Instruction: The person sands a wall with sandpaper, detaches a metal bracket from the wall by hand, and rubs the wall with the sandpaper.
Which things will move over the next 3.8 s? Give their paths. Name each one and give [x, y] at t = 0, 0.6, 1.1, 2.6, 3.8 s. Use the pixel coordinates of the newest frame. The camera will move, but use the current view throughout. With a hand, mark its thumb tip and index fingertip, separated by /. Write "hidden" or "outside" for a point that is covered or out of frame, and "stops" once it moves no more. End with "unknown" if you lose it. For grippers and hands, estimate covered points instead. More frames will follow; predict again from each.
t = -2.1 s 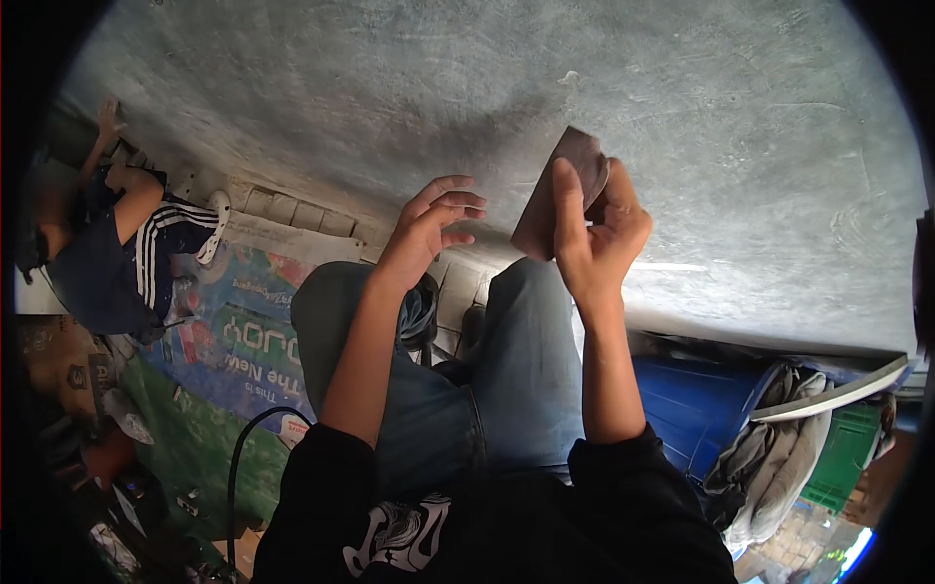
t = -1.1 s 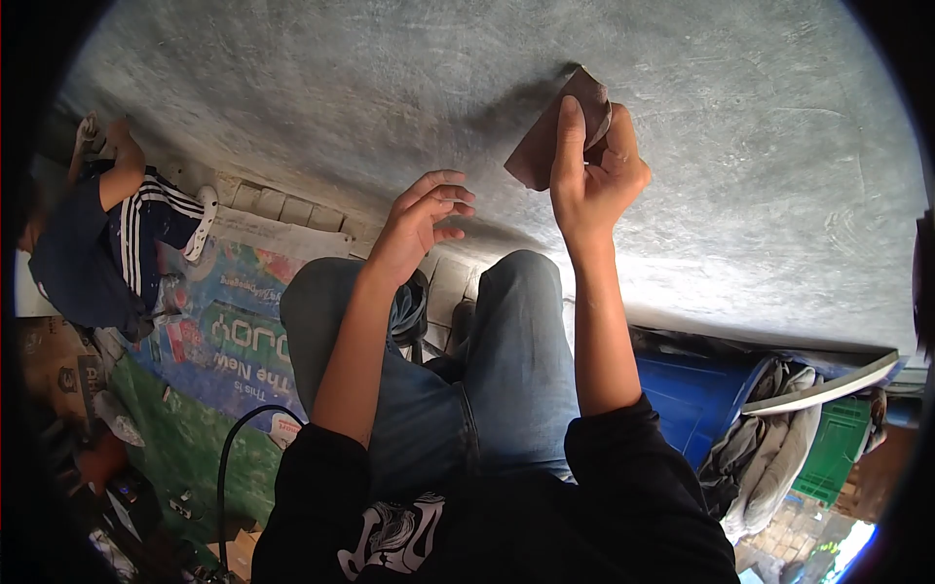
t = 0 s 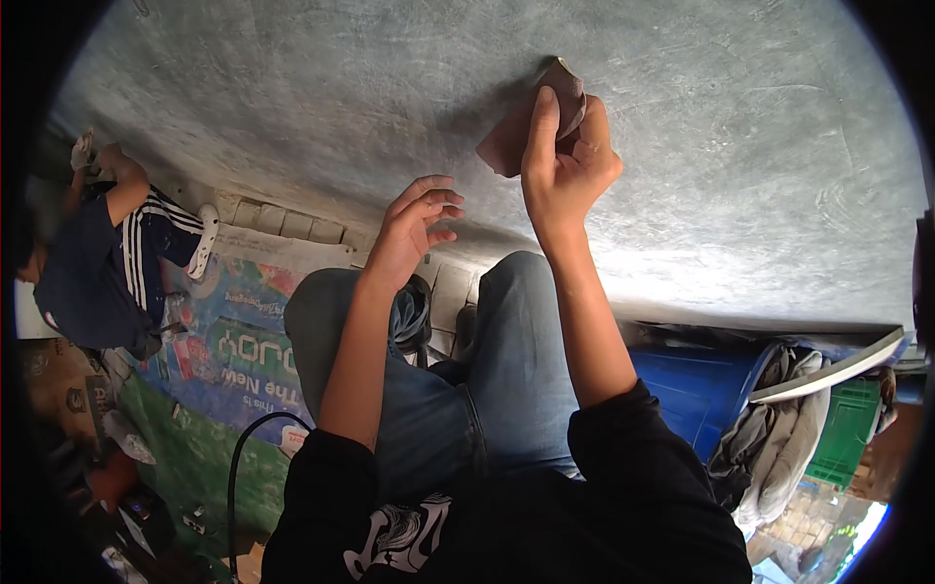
folded piece of sandpaper: [535, 120] [532, 124] [529, 123] [558, 254] [700, 470]
right hand: [542, 100]/[551, 114] [540, 105]/[549, 119] [536, 109]/[546, 115] [567, 265]/[566, 221] [662, 480]/[703, 518]

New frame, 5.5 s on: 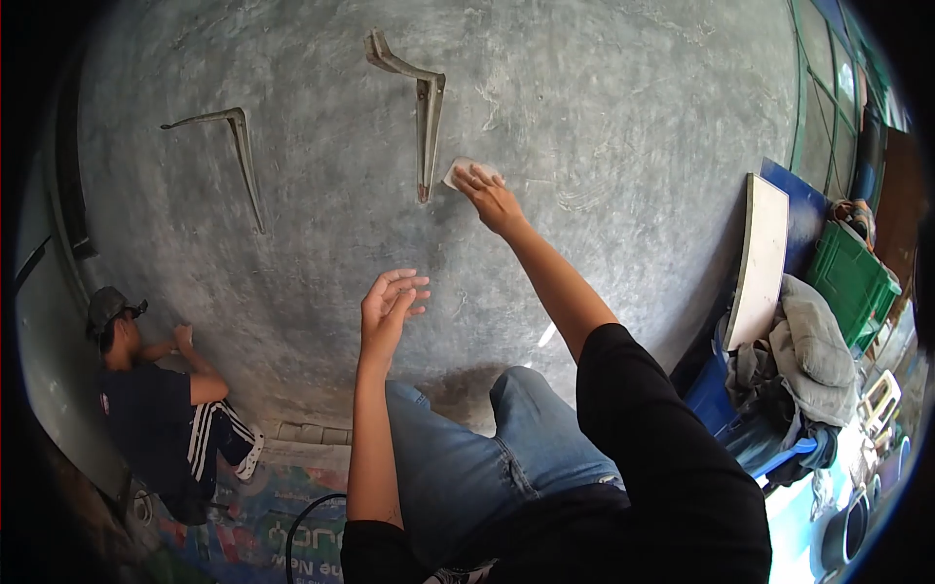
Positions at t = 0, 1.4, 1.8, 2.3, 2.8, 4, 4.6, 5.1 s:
folded piece of sandpaper: [469, 175] [474, 216] [512, 106] [472, 262] [481, 204] [471, 150] [455, 250] [490, 126]
left hand: [410, 289]/[412, 271] [415, 278]/[422, 265] [412, 284]/[417, 273] [424, 302]/[429, 292] [431, 369]/[442, 359] [430, 371]/[447, 365] stops
right hand: [484, 197]/[454, 176] [493, 232]/[466, 216] [541, 131]/[507, 105] [496, 274]/[465, 265] [497, 219]/[472, 203] [495, 171]/[469, 147] [468, 260]/[448, 255] [507, 158]/[485, 129]

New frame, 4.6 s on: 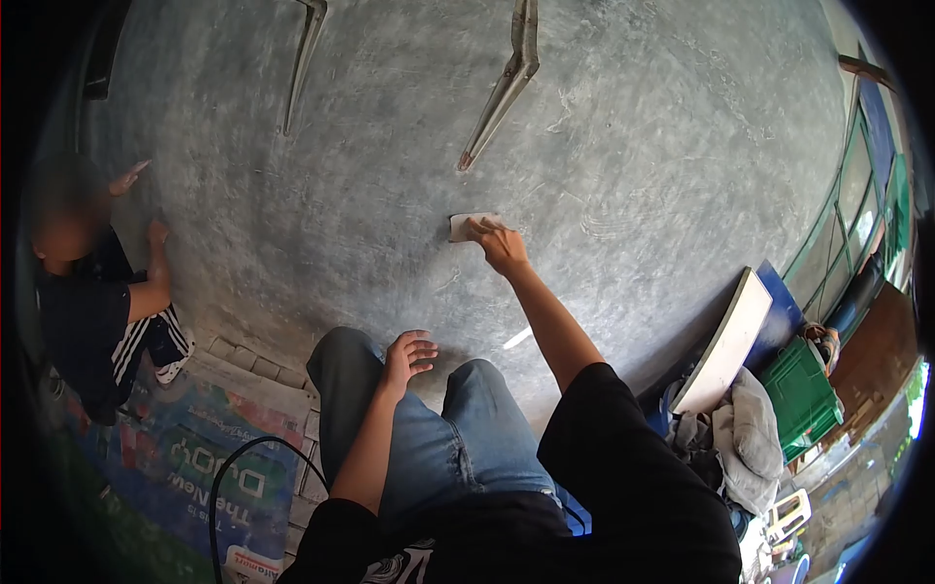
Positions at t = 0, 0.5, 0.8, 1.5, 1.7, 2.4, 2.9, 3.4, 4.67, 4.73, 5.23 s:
folded piece of sandpaper: [473, 228] [558, 130] [557, 114] [567, 102] [564, 106] [552, 121] [547, 138] [551, 119] [552, 114] [539, 131] [480, 82]
right hand: [482, 241]/[465, 229] [561, 165]/[553, 130] [530, 157]/[554, 111] [556, 147]/[568, 102] unknown

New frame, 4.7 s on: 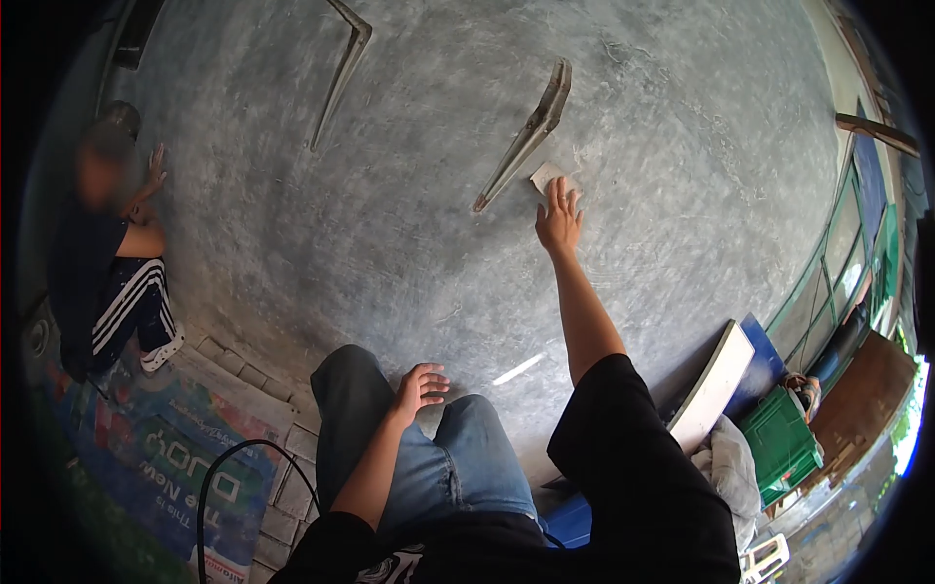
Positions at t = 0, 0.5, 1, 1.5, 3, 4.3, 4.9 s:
folded piece of sandpaper: [552, 182] [507, 131] [438, 215] [424, 235] [479, 276] [579, 190] [565, 181]
right hand: [543, 209]/[554, 180] [512, 155]/[498, 139] [454, 233]/[434, 219] [440, 261]/[421, 233] [500, 302]/[476, 273] [555, 230]/[572, 192] [543, 224]/[561, 183]

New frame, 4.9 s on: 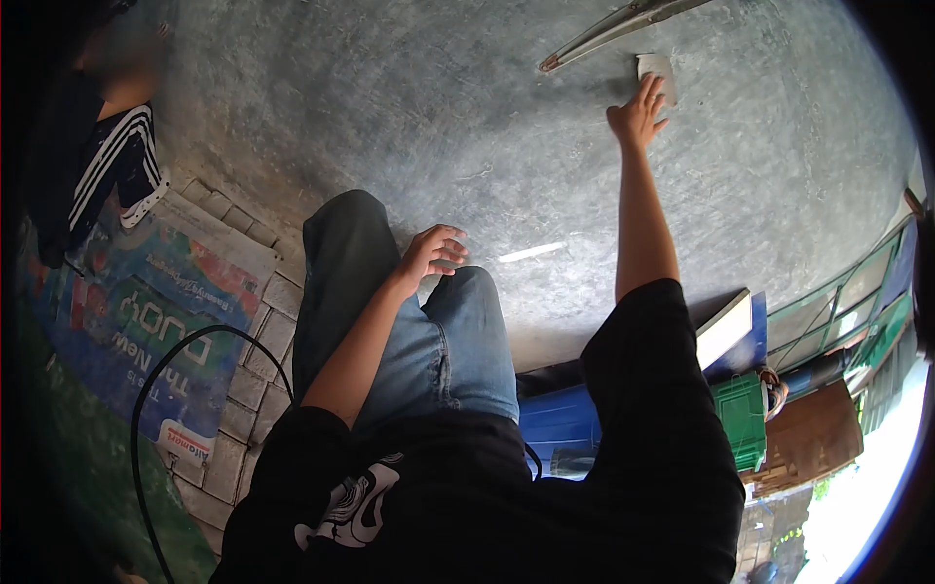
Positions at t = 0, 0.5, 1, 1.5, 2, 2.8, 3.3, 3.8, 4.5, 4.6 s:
folded piece of sandpaper: [656, 77] [524, 178] [670, 82] [588, 114] [541, 151] [553, 137] [698, 81] [543, 166] [517, 191] [527, 177]
right hand: [616, 111]/[650, 78] [500, 214]/[530, 170] [617, 98]/[661, 79] [551, 135]/[589, 113] [520, 182]/[547, 149] [521, 172]/[559, 136] [660, 77]/[686, 77] [510, 178]/[542, 161] [485, 209]/[520, 178] [498, 198]/[531, 168]

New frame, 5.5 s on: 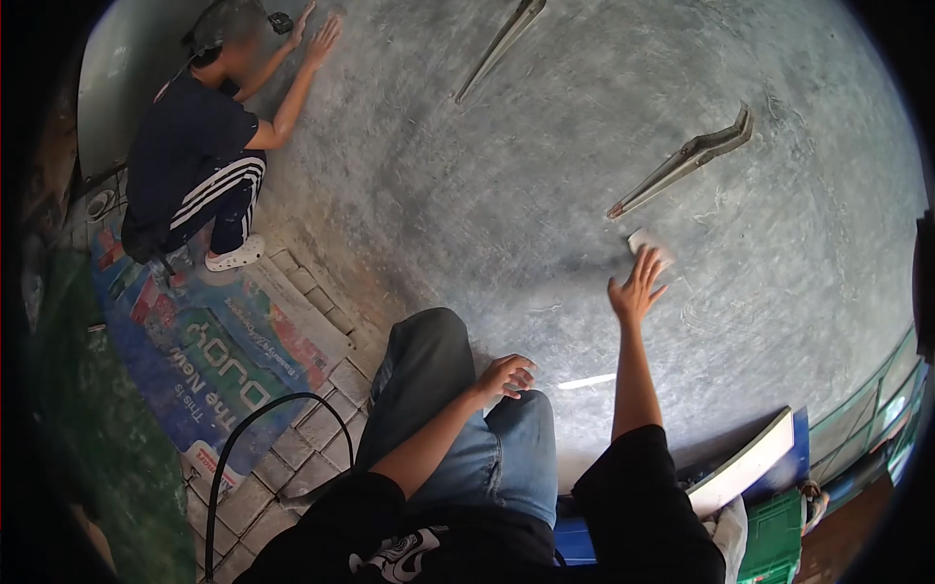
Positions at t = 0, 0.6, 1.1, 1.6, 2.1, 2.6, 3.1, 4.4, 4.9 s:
folded piece of sandpaper: [649, 250] [601, 313] [710, 218] [639, 273] [637, 261] [711, 204] [558, 308] [626, 229] [615, 229]
right hand: [616, 286]/[647, 247] [587, 347]/[602, 305] [677, 256]/[706, 217] [617, 310]/[637, 269] [616, 297]/[636, 257] [675, 240]/[701, 202] [559, 340]/[558, 303] [613, 271]/[614, 229] [607, 262]/[613, 229]

